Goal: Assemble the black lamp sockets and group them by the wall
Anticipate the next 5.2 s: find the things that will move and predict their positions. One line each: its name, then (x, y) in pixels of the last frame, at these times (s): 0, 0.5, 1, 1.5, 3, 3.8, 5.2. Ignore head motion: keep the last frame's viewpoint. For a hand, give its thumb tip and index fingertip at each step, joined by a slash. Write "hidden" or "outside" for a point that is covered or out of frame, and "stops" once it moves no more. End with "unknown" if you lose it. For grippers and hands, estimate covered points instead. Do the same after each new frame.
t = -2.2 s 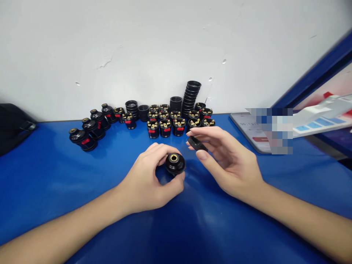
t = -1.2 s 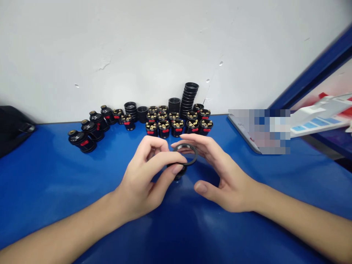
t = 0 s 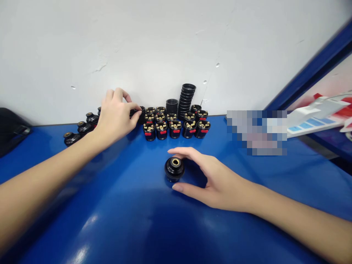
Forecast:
black lamp socket body with red switch: (174, 175) (175, 175) (184, 175) (176, 171) (178, 166) (179, 165) (181, 171)
black domed socket cap: (175, 165) (175, 166) hidden hidden hidden hidden (126, 102)
left hand: (140, 113)/(140, 112) (143, 107)/(145, 104) (173, 160)/(163, 177) (163, 150)/(156, 176) (163, 154)/(160, 171) (164, 149)/(157, 171) (134, 105)/(127, 107)
right hand: (174, 186)/(168, 153) (176, 183)/(170, 164) (176, 187)/(173, 178) (177, 178)/(165, 161) (180, 174)/(174, 159) (180, 173)/(173, 159) (176, 186)/(174, 159)

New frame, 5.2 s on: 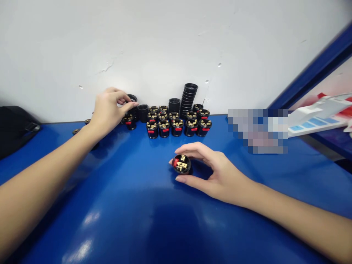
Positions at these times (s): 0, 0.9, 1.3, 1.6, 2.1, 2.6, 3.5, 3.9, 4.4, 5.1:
black lamp socket body with red switch: (182, 165) (175, 159) (169, 154) (135, 143) (118, 123) (120, 121) stops
black lamp socket body with red switch: (89, 141) (89, 141) (89, 141) (89, 141) hidden hidden (177, 146) (174, 148) stops
black plastic ring: (92, 146) (92, 146) (92, 146) hidden hidden hidden (184, 155) stops
black domed socket cap: (76, 133) (76, 133) (76, 133) (76, 133) hidden hidden (160, 153) (165, 158) stops
left hand: (138, 104)/(131, 106) (136, 100)/(129, 94) (163, 164)/(176, 149) (130, 148)/(139, 136) (115, 122)/(117, 119) (106, 120)/(98, 118) (174, 142)/(172, 147) (174, 165)/(177, 154) stops
right hand: (177, 179)/(176, 154) (179, 168)/(175, 150) (179, 165)/(173, 157) (180, 168)/(174, 164) (181, 167)/(174, 162) (181, 167)/(174, 161) (178, 168)/(175, 150) (180, 162)/(178, 153) (183, 161)/(180, 146) (184, 165)/(179, 140)

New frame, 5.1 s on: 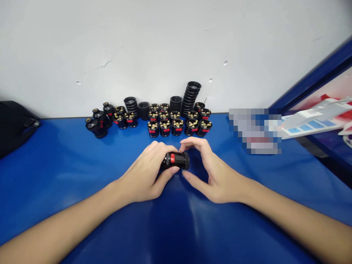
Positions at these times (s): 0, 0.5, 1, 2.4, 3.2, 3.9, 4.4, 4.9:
black plastic ring: (186, 160) (187, 159) (187, 158) (188, 157) (188, 157) (190, 155) stops
black domed socket cap: (166, 159) (165, 158) (165, 158) (166, 159) (165, 156) (166, 156) (165, 155) (158, 154)
left hand: (176, 168)/(180, 157) (175, 167)/(179, 155) (175, 167)/(178, 154) (175, 165)/(177, 155) (173, 162)/(175, 152) (173, 162)/(176, 151) (173, 162)/(175, 150) (169, 155)/(167, 151)
right hand: (185, 168)/(181, 145) (187, 168)/(182, 146) (187, 169)/(182, 147) (183, 163)/(181, 152) (183, 167)/(181, 152) (184, 163)/(180, 152) (184, 165)/(181, 148) (187, 159)/(184, 148)

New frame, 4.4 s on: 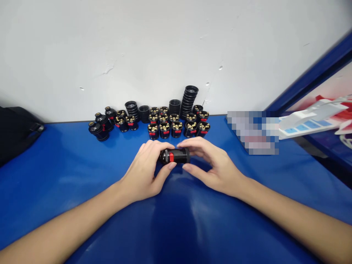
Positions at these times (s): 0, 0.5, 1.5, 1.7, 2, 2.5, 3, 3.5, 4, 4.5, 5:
black lamp socket body with red switch: (177, 156) (173, 155) (176, 163) (176, 163) (172, 174) (173, 174) (173, 173) (182, 164) (176, 167) (178, 165) (175, 164)
black plastic ring: (188, 155) (189, 154) (182, 160) (171, 145) (140, 114) (144, 104) stops
black domed socket cap: (164, 156) (158, 155) (175, 160) (175, 160) (173, 167) (174, 168) (174, 167) hidden hidden hidden hidden
left hand: (172, 163)/(174, 151) (168, 156)/(167, 153) (171, 167)/(181, 164) (163, 152)/(171, 149) (143, 122)/(147, 119) (145, 109)/(145, 108) (147, 109)/(146, 105) (171, 155)/(166, 168) (163, 149)/(164, 168) stops
right hand: (182, 166)/(180, 150) (186, 160)/(182, 149) (182, 177)/(185, 142) (177, 184)/(174, 145) (175, 180)/(168, 160) (176, 180)/(167, 162) (176, 180)/(169, 163) (179, 171)/(173, 164) (177, 176)/(169, 160) (174, 176)/(170, 161) (179, 172)/(171, 165)

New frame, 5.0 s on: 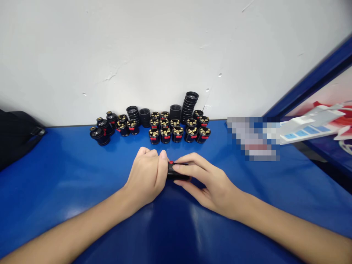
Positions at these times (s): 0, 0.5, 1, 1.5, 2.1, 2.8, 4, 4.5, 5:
black lamp socket body with red switch: (178, 172) (177, 172) (176, 169) (182, 161) (183, 163) (179, 164) (132, 143) (123, 135) (123, 137)
black domed socket cap: hidden hidden hidden (143, 138) (131, 104) (132, 107) stops
black lamp socket with cap and ring: (100, 136) (100, 136) (100, 136) (100, 136) (100, 136) (100, 136) (100, 136) (106, 142) (112, 148)
left hand: (165, 155)/(166, 174) (164, 154)/(170, 171) (163, 153)/(165, 173) (140, 115)/(150, 141) (139, 111)/(130, 109) (136, 110)/(133, 112) (132, 147)/(132, 142) (124, 141)/(117, 133) (116, 139)/(107, 145)
right hand: (181, 179)/(173, 172) (186, 180)/(178, 185) (183, 178)/(173, 171) (187, 168)/(196, 170) (185, 170)/(194, 167) (183, 172)/(195, 175) (182, 172)/(178, 171) stops

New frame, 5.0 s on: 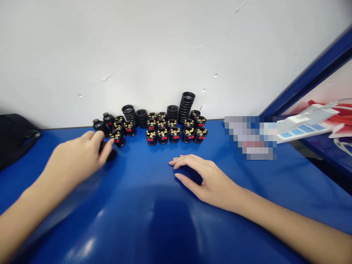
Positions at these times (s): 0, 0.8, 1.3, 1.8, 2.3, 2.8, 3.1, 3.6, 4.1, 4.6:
black lamp socket with cap and ring: (107, 151) (177, 171) (173, 173) (173, 173) (173, 170) stops
left hand: (112, 141)/(104, 148) (175, 162)/(171, 164) (170, 162)/(166, 174) (169, 160)/(163, 179) (171, 162)/(169, 172) (170, 162)/(168, 170) stops
right hand: (180, 175)/(174, 172) (178, 181)/(176, 168) (175, 185)/(177, 172) (180, 183)/(176, 173) (181, 176)/(180, 159) (181, 181)/(181, 154) (182, 181)/(179, 154) (182, 175)/(177, 154) (180, 181)/(179, 153) (179, 178)/(174, 159)

